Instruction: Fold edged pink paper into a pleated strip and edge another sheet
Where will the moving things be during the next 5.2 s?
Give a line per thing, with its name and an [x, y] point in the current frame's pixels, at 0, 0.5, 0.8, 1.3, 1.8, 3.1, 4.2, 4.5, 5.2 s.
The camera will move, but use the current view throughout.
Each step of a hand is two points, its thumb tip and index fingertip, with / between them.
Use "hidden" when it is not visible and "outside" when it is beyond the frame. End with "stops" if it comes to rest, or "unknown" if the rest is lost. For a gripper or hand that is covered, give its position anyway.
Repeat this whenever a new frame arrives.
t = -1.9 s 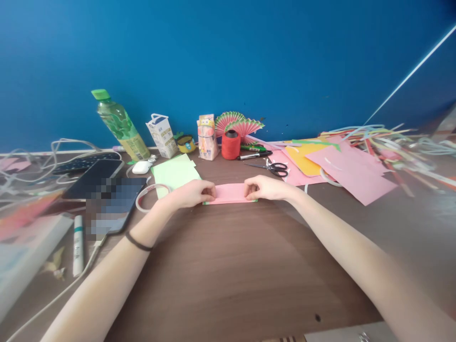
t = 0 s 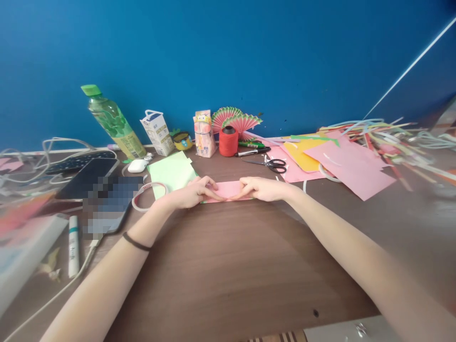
left hand: [204, 196]/[223, 202] [206, 197]/[221, 201] [212, 204]/[221, 198] [209, 187]/[215, 191] [207, 191]/[212, 192] [205, 193]/[206, 194] [201, 194]/[207, 195] [204, 194]/[210, 195] [210, 212]/[220, 196]
right hand: [248, 193]/[230, 201] [250, 194]/[232, 198] [249, 197]/[232, 198] [249, 188]/[239, 190] [248, 187]/[241, 189] [247, 186]/[241, 188] [251, 187]/[244, 191] [251, 190]/[242, 192] [246, 203]/[233, 191]

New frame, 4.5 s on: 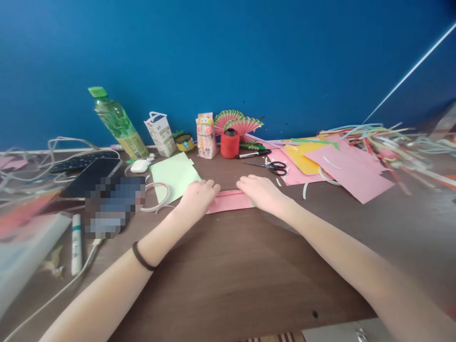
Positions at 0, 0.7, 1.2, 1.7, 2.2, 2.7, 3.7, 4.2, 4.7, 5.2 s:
pink paper with green edges: [229, 200] [228, 200] [230, 199] [229, 204] [228, 205] [227, 187] [228, 198] stops
left hand: [206, 195]/[211, 196] [211, 212]/[221, 197] [213, 205]/[217, 197] [215, 195]/[220, 197] [217, 196]/[224, 196] [216, 183]/[213, 188] [210, 199]/[213, 202] [210, 201]/[213, 203] stops
right hand: [251, 191]/[243, 193] [246, 204]/[234, 192] [248, 205]/[241, 195] [240, 194]/[241, 196] [241, 193]/[237, 198] [239, 181]/[238, 186] [247, 197]/[245, 200] stops

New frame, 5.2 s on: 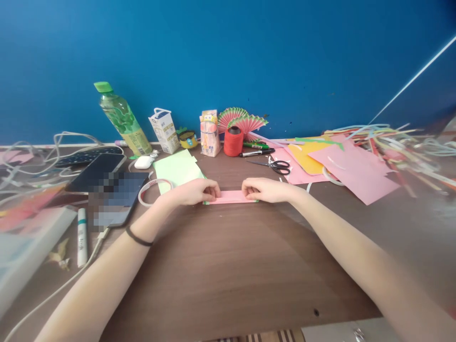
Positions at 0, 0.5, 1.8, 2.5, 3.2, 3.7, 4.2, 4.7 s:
left hand: [214, 200]/[216, 200] [215, 200]/[217, 201] [216, 199]/[228, 200] [217, 200]/[222, 205] [214, 200]/[217, 206] [212, 192]/[213, 196] [210, 189]/[213, 190] [210, 190]/[209, 193]
right hand: [251, 197]/[248, 198] [250, 197]/[248, 198] [247, 200]/[235, 205] [250, 200]/[245, 205] [257, 200]/[246, 203] [247, 193]/[249, 193] [249, 185]/[245, 186] [246, 189]/[246, 190]

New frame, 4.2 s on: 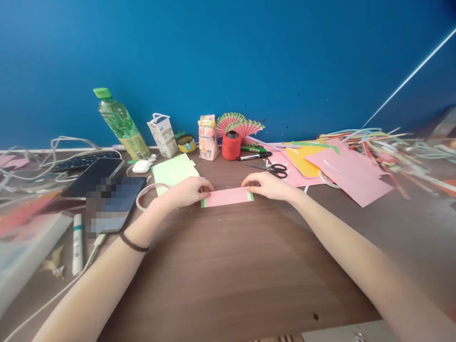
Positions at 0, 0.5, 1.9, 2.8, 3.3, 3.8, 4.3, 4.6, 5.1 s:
left hand: [209, 193]/[212, 194] [209, 194]/[208, 197] [203, 196]/[207, 199] [207, 200]/[214, 202] [213, 212]/[221, 202] [211, 209]/[218, 203] [215, 200]/[216, 202] [212, 200]/[216, 198] [218, 199]/[216, 198]
right hand: [247, 188]/[243, 189] [245, 192]/[245, 194] [253, 193]/[246, 197] [255, 198]/[244, 198] [245, 208]/[233, 195] [246, 211]/[238, 198] [244, 197]/[242, 198] [239, 198]/[237, 199] [243, 191]/[243, 195]

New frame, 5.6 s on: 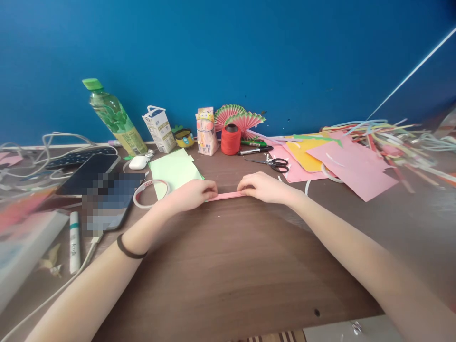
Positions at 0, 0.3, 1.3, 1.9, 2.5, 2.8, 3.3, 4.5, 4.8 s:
pink paper with green edges: [227, 196] [228, 195] [227, 196] [228, 196] [230, 195] [230, 195] [231, 194] [229, 194] [221, 207]
left hand: [215, 194]/[213, 200] [213, 194]/[212, 199] [212, 196]/[209, 198] [211, 195]/[217, 199] [210, 218]/[224, 204] [214, 218]/[228, 200] [215, 201]/[221, 200] [215, 200]/[216, 204] [230, 204]/[228, 216]
right hand: [243, 191]/[240, 196] [242, 190]/[242, 192] [242, 192]/[244, 192] [241, 193]/[242, 192] [242, 195]/[236, 197] [242, 205]/[236, 205] [248, 193]/[239, 194] [247, 193]/[250, 194] [243, 198]/[243, 200]

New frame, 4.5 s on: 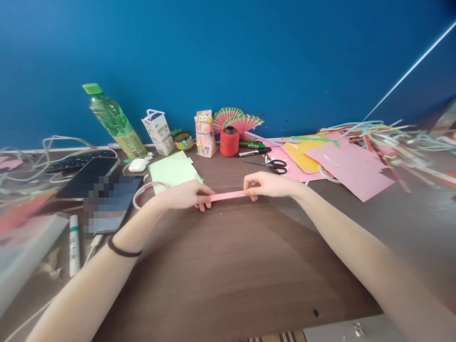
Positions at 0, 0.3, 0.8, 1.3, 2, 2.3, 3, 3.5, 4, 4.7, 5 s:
pink paper with green edges: [227, 196] [220, 209] [230, 216] [220, 214] [229, 210] [229, 208] [225, 190] [224, 181] [226, 162] [206, 159] [211, 161]
left hand: [214, 202]/[215, 206] [229, 206]/[227, 217] [236, 216]/[231, 227] [236, 209]/[225, 222] [235, 209]/[230, 226] [233, 209]/[226, 223] [211, 196]/[210, 202] [208, 182]/[201, 195] [207, 184]/[215, 173] [210, 187]/[217, 182] [207, 185]/[207, 182]
right hand: [246, 195]/[249, 196] [241, 200]/[242, 202] [232, 218]/[239, 227] [232, 210]/[238, 218] [231, 212]/[239, 220] [232, 210]/[239, 218] [244, 188]/[250, 198] [243, 181]/[244, 187] [248, 167]/[243, 167] [222, 160]/[220, 162] [231, 164]/[227, 158]

